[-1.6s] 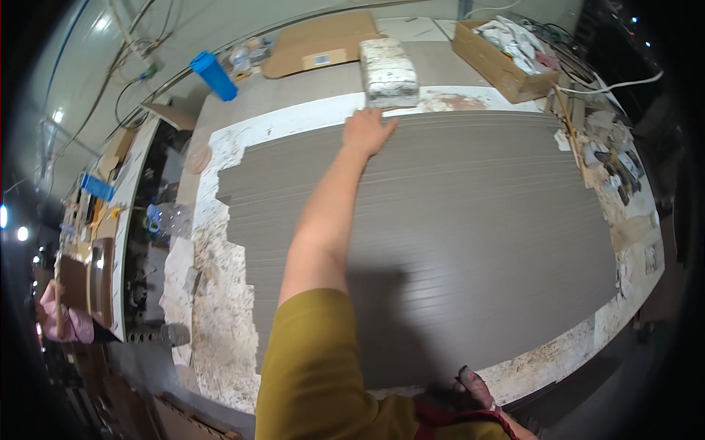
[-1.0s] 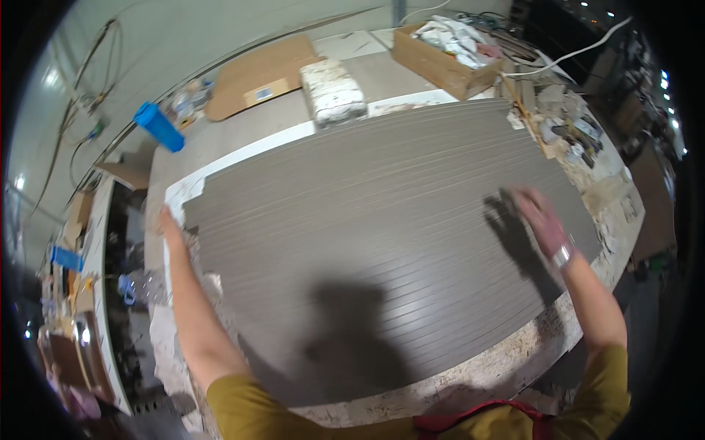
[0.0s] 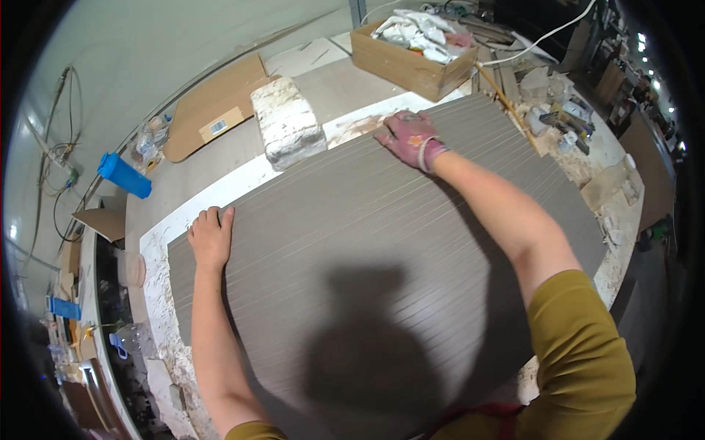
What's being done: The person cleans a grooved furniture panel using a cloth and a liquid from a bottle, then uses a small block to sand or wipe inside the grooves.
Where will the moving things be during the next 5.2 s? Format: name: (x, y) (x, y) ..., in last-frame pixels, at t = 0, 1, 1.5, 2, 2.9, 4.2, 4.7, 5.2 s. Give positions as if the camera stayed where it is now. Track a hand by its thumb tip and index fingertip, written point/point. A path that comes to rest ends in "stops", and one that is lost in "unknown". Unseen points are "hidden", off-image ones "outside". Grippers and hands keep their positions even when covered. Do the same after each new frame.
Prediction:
bunch of long grey wood-grain slats (grooved panel): (380, 269) (404, 267) (404, 263) (374, 297) (386, 315) (434, 333) (396, 340) (393, 346)
left hand: (231, 212)/(217, 213) (270, 280)/(254, 266) (268, 262)/(251, 235) (211, 382)/(197, 371) (208, 399)/(194, 388) outside outside outside
right hand: (381, 138)/(390, 123) (447, 162)/(453, 154) (446, 157)/(452, 132) (551, 173)/(550, 161) (577, 188)/(576, 174) (594, 242)/(588, 233) (601, 222)/(591, 217) (603, 233)/(590, 231)

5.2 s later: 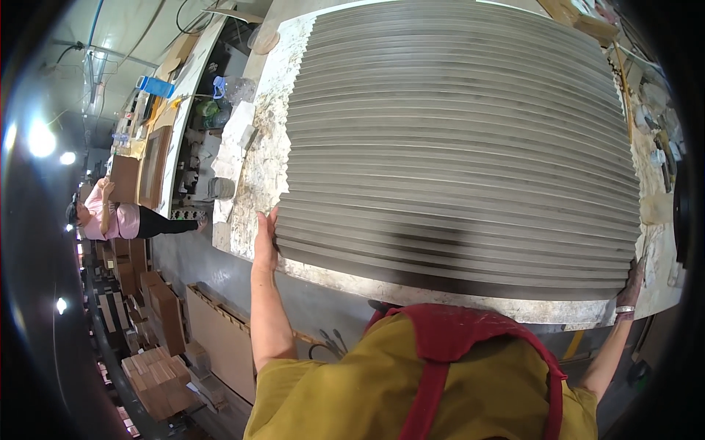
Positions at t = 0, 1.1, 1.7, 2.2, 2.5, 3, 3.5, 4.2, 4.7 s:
bunch of long grey wood-grain slats (grooved panel): (457, 154) (472, 154) (471, 151) (477, 147) (475, 159) (469, 144) stops
white cloth rag: (655, 256) (655, 256) (655, 256) (655, 256) (655, 256) (655, 256) (644, 240) (643, 245) (644, 281)
left hand: (258, 213)/(279, 207) (280, 133)/(276, 131) (272, 133)/(267, 128) (264, 215)/(258, 205) (269, 219)/(268, 208) (446, 284)/(444, 237) (443, 279)/(438, 228) (441, 278)/(433, 224) (446, 275)/(441, 225)
right hand: (641, 265)/(634, 255) (634, 196)/(625, 196) (629, 176)/(628, 172) (631, 261)/(622, 252) (626, 258)/(624, 255) (648, 250)/(660, 248) (633, 242)/(641, 226) (640, 245)/(643, 236) (651, 278)/(652, 271)

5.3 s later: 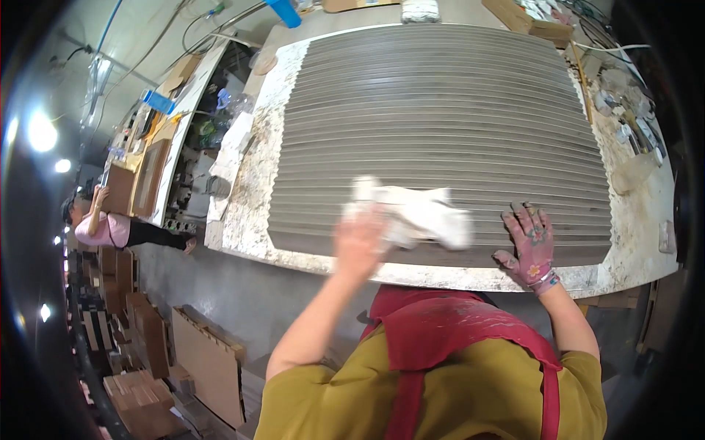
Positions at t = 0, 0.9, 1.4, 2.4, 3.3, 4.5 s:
white cloth rag: (411, 214) (390, 65) (344, 62) (452, 25) (399, 42) hidden
left hand: (390, 246)/(387, 216) (393, 76)/(384, 59) (354, 69)/(362, 55) (447, 52)/(442, 40) (362, 109)/(356, 90) (352, 265)/(339, 224)
right hand: (495, 253)/(509, 215) (534, 141)/(545, 124) (536, 144)/(546, 127) (546, 158)/(557, 139) (396, 65)/(388, 54) (521, 223)/(523, 186)

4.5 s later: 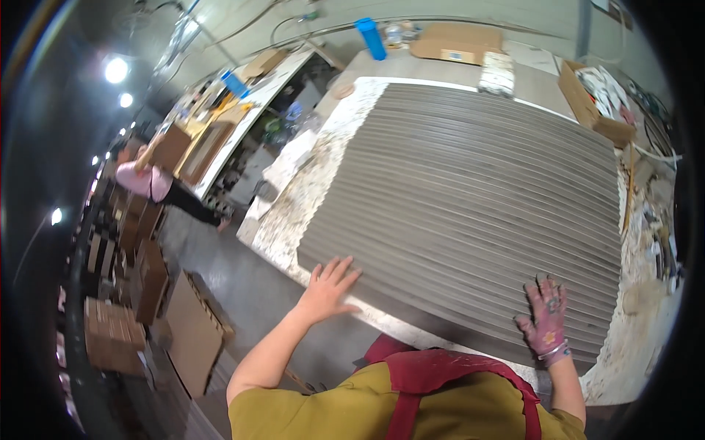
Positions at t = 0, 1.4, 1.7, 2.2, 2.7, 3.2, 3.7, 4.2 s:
small grey sanding block: hidden (305, 167) (288, 179) (264, 187) stops
thin metal putty blade: hidden hidden hidden (249, 190) (248, 189) (255, 201) (259, 197) (264, 197)
left hand: (357, 309)/(359, 271) (255, 194)/(252, 194) (252, 189)/(251, 191) (241, 190)/(242, 194) (238, 192)/(240, 195) (251, 203)/(252, 205) stops
right hand: (518, 321)/(533, 288) (302, 165)/(308, 163) (285, 178)/(292, 177) (268, 188)/(266, 177) (268, 181)/(272, 186) (272, 184)/(266, 193) stops

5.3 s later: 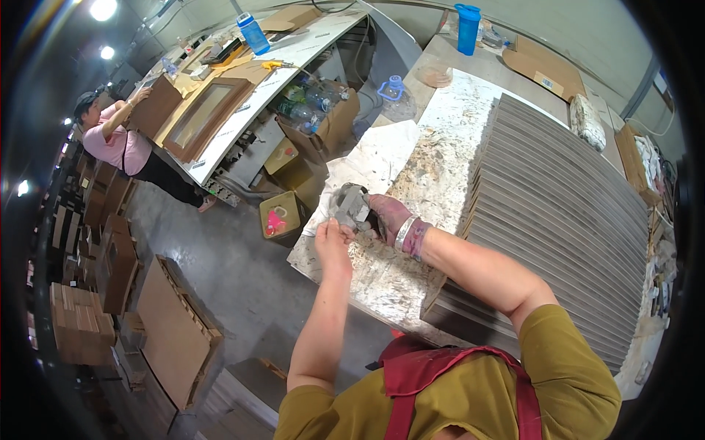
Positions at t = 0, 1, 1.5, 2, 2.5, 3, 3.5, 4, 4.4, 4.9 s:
small grey sanding block: (356, 206) (354, 170) (335, 183) (353, 186) (406, 173) (519, 287) (590, 283) (623, 299) (588, 311) (619, 316)
thin metal putty blade: (346, 206) (329, 195) (335, 196) (342, 198) hidden hidden hidden hidden hidden hidden
left hand: (332, 219)/(336, 223) (331, 208)/(326, 211) (337, 203)/(331, 206) (338, 200)/(331, 202) (330, 204)/(325, 205) (464, 340)/(484, 296) (468, 339)/(467, 287) (461, 337)/(466, 288) (466, 338)/(470, 290) (462, 334)/(461, 291)
right hand: (366, 197)/(358, 208) (360, 164)/(355, 171) (344, 188)/(342, 176) (360, 183)/(357, 180) (426, 169)/(407, 176) (523, 299)/(529, 279) (598, 296)/(602, 284) (629, 306)/(632, 301) (597, 316)/(599, 307) (622, 326)/(628, 317)

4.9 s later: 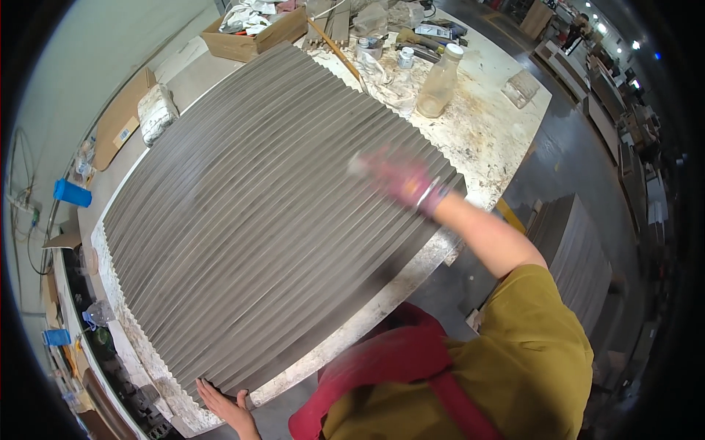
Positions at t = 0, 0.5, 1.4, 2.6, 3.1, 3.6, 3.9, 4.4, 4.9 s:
small grey sanding block: (360, 165) (248, 319) (291, 288) (414, 139) (409, 157) (410, 194) (469, 157) (345, 276) (470, 171)
left hand: (245, 390)/(202, 382) (243, 389)/(204, 384) (279, 364)/(273, 367) (276, 365)/(271, 366) (279, 362)/(274, 364) (276, 364)/(272, 366) (274, 365)/(270, 368) (272, 365)/(267, 365) (276, 364)/(272, 361)
right hand: (381, 161)/(377, 144) (266, 306)/(262, 297) (317, 243)/(310, 231) (415, 162)/(408, 146) (419, 181)/(415, 162) (430, 207)/(417, 194) (465, 177)/(462, 159) (383, 242)/(377, 229) (470, 171)/(472, 158)

